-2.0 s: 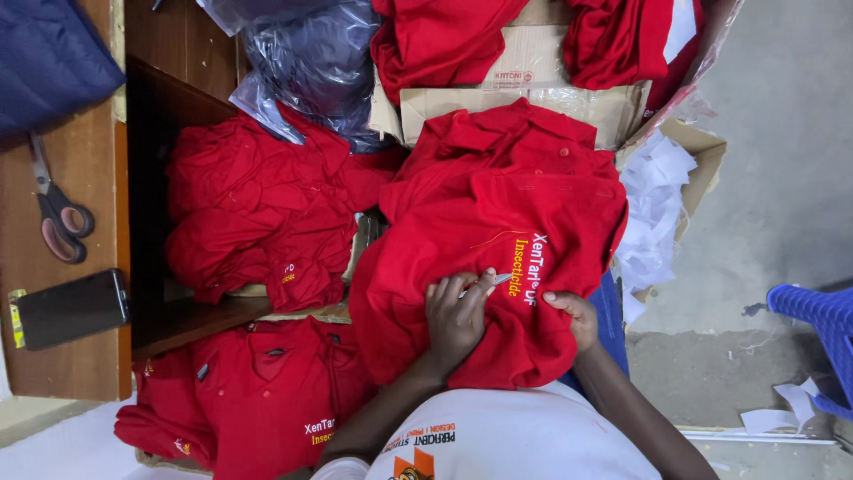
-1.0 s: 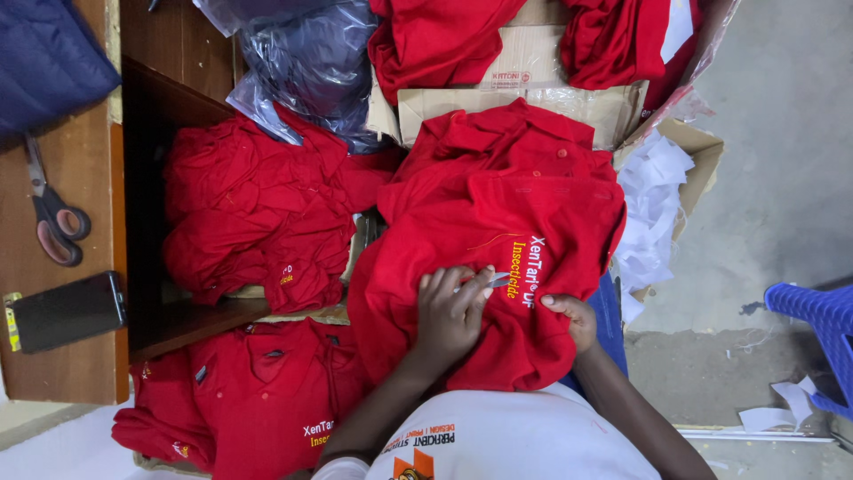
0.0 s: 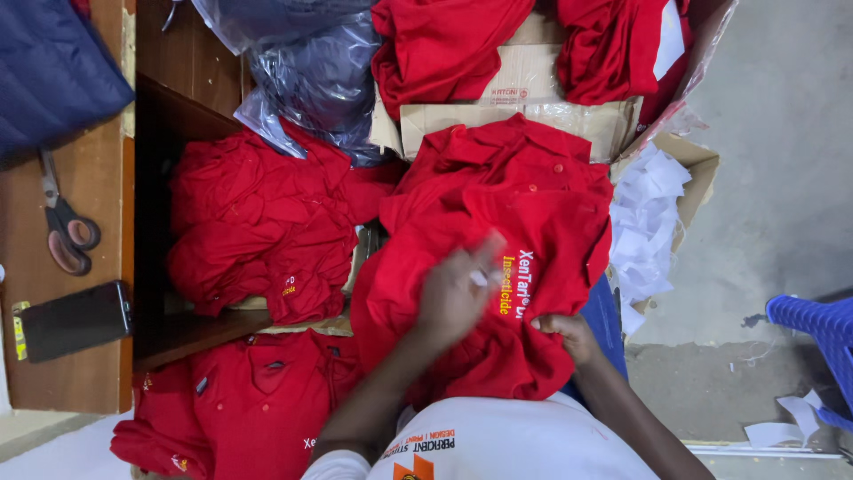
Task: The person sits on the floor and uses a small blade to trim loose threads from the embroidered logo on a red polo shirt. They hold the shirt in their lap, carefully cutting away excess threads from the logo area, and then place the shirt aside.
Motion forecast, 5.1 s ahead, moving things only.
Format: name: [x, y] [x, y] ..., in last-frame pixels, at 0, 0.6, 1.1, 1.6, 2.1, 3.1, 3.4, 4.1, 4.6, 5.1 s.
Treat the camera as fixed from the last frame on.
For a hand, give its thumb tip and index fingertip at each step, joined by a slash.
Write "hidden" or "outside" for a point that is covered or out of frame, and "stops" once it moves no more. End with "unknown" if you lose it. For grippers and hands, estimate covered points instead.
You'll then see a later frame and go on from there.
small metal thread snips: [478, 277] [471, 259] [486, 284] [469, 244] [567, 103] [282, 323] [392, 381] hidden hidden [501, 337]
red embroidered polo shirt: [482, 288] [485, 280] [495, 268] [495, 268] [495, 268] hidden hidden hidden hidden hidden
red embroidered polo shirt: [617, 49] [617, 49] [617, 49] [617, 49] [617, 49] [512, 231] [503, 262] [523, 263] [514, 238] [512, 232]
left hand: [498, 277]/[495, 236] [509, 256]/[505, 253] [502, 287]/[512, 285] [485, 248]/[496, 245] [609, 98]/[606, 88] [375, 327]/[374, 328] [451, 414]/[407, 390] [437, 423]/[461, 400] [514, 352]/[521, 352] [516, 349]/[522, 347]
right hand: [534, 328]/[530, 302] [567, 290]/[548, 288] [594, 275]/[651, 264] [521, 338]/[524, 313] [497, 257]/[487, 272] [628, 199]/[635, 172] [601, 219]/[601, 211] [533, 252]/[530, 262] [536, 293]/[531, 273] [528, 286]/[534, 251]

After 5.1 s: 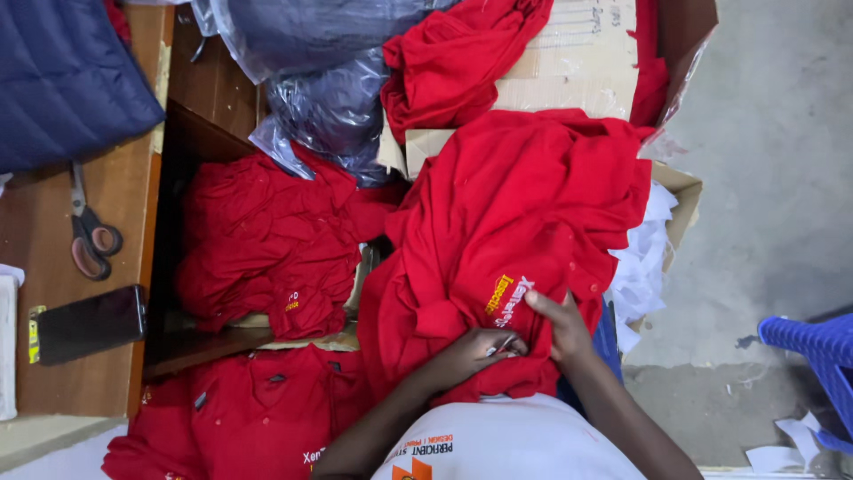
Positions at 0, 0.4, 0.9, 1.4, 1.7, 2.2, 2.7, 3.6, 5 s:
small metal thread snips: [504, 347] [474, 264] [480, 299] [486, 308] [487, 307] [481, 303] [481, 285] stops
left hand: [518, 358]/[524, 357] [488, 286]/[475, 240] [503, 305]/[503, 280] [497, 303]/[495, 280] [498, 304]/[496, 281] [497, 305]/[495, 280] [491, 298]/[498, 280] [489, 296]/[498, 281] [500, 293]/[499, 282]
right hand: [528, 298]/[534, 267] [526, 305]/[534, 270] [534, 316]/[526, 286] [538, 324]/[528, 290] [538, 327]/[529, 294] [546, 327]/[533, 296] [542, 326]/[533, 291] [542, 330]/[534, 293] [547, 334]/[536, 300]

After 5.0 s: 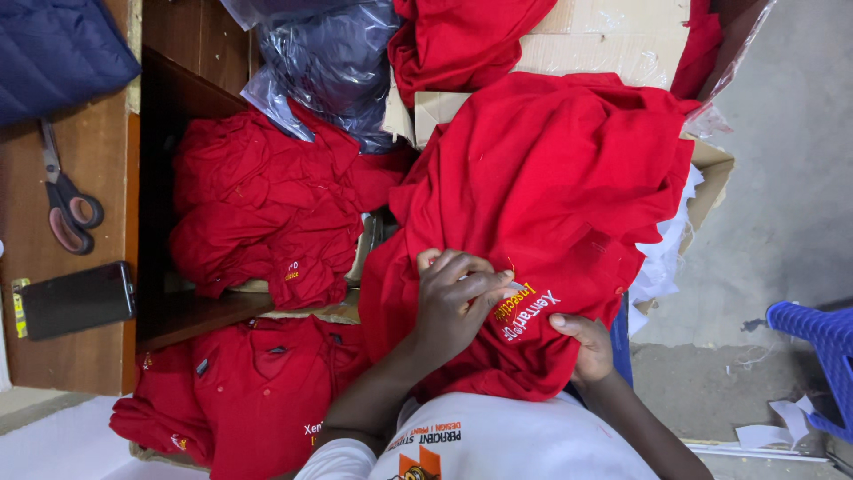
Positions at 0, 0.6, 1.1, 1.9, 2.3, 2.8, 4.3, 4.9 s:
small metal thread snips: [488, 285] [490, 280] [491, 282] [508, 284] [507, 284] [516, 282] [519, 299] [523, 300]
left hand: [512, 291]/[512, 278] [510, 289]/[510, 274] [512, 292]/[511, 267] [525, 296]/[534, 273] [521, 290]/[529, 274] [520, 287]/[527, 270] [524, 305]/[527, 283] [525, 308]/[531, 285]
right hand: [557, 325]/[547, 289] [557, 323]/[547, 285] [581, 294]/[577, 260] [570, 296]/[569, 264] [568, 295]/[562, 268] [565, 296]/[562, 269] [562, 283]/[577, 255] [567, 284]/[585, 255]

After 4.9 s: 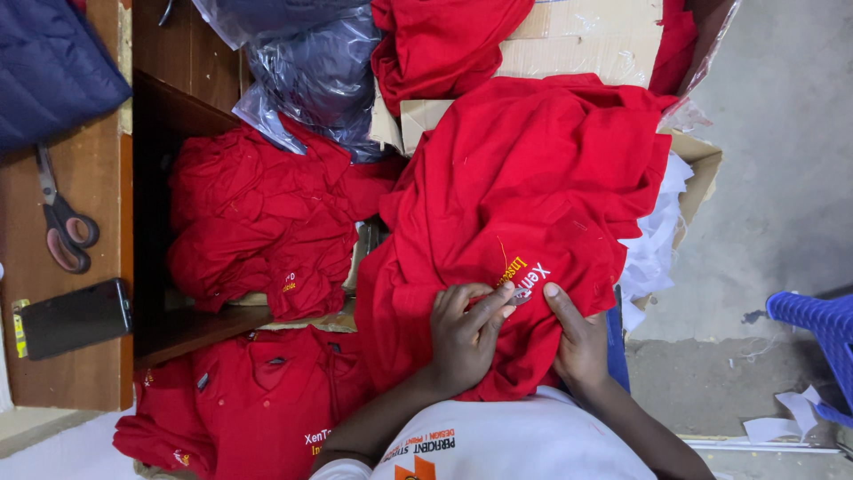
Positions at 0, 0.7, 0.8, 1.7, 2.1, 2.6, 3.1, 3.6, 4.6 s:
small metal thread snips: [507, 300] [500, 301] [505, 302] [506, 303] [505, 300] [506, 298] [488, 296] [485, 288] [483, 283]
left hand: [509, 307]/[513, 285] [507, 306]/[516, 290] [507, 306]/[516, 292] [507, 311]/[510, 287] [509, 312]/[512, 289] [510, 311]/[513, 287] [498, 304]/[510, 290] [494, 297]/[504, 296] [503, 294]/[510, 289]

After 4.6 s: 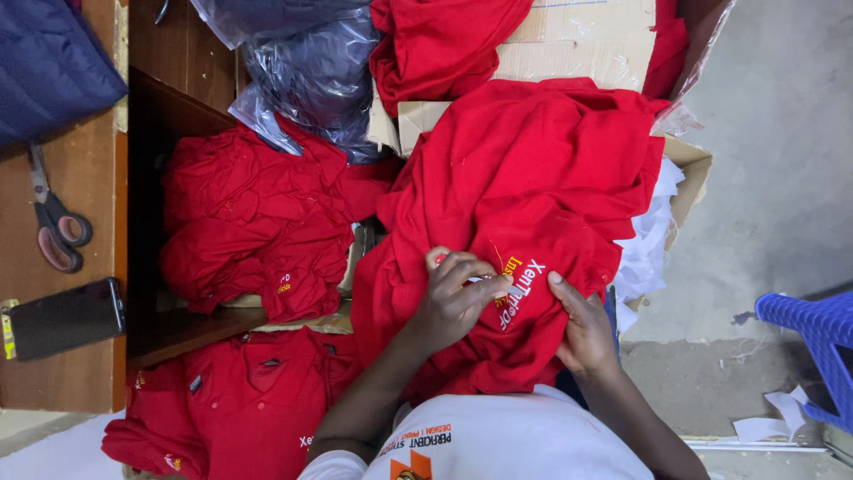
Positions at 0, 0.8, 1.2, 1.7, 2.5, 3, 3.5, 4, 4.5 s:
small metal thread snips: [482, 281] [493, 286] [503, 297] [500, 313] [500, 311] [494, 309] [496, 307] [485, 303] [482, 301]
left hand: [503, 292]/[510, 287] [506, 293]/[511, 283] [508, 305]/[511, 285] [502, 323]/[498, 302] [502, 321]/[502, 304] [494, 314]/[493, 301] [497, 314]/[496, 297] [490, 311]/[495, 299] [489, 312]/[498, 300]
right hand: [551, 274]/[549, 254] [548, 283]/[546, 258] [551, 307]/[554, 288] [562, 302]/[566, 282] [551, 296]/[555, 272] [549, 300]/[554, 274] [562, 306]/[565, 282] [551, 291]/[548, 275] [553, 289]/[550, 275]

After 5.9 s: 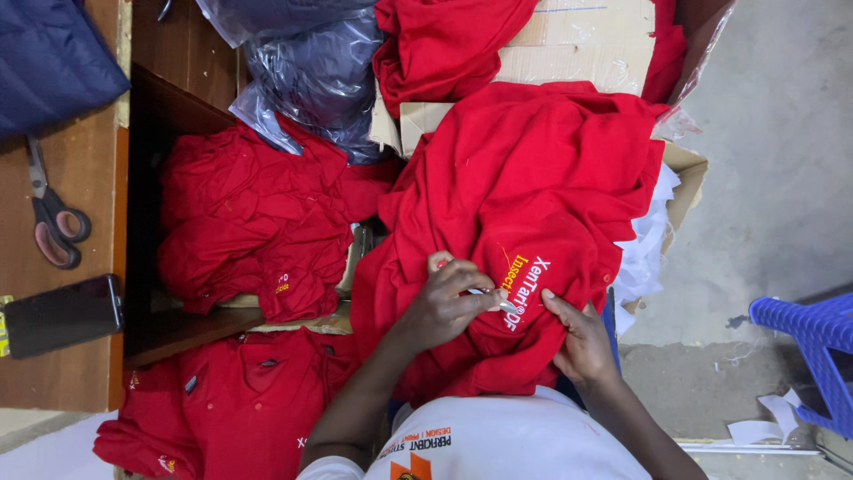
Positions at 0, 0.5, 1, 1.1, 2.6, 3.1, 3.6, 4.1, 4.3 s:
small metal thread snips: [485, 296] [478, 305] [473, 293] [471, 292] [482, 309] stops
left hand: [497, 305]/[499, 301] [483, 315]/[486, 294] [477, 303]/[476, 281] [475, 303]/[475, 280] [493, 317]/[495, 296] [493, 312]/[497, 301] [494, 307]/[496, 298] [491, 319]/[492, 300] [488, 320]/[491, 301]
right hand: [555, 301]/[553, 285] [563, 290]/[539, 281] [568, 293]/[541, 282] [571, 293]/[542, 282] [559, 309]/[553, 282] [556, 314]/[554, 293] [556, 311]/[552, 285] stops

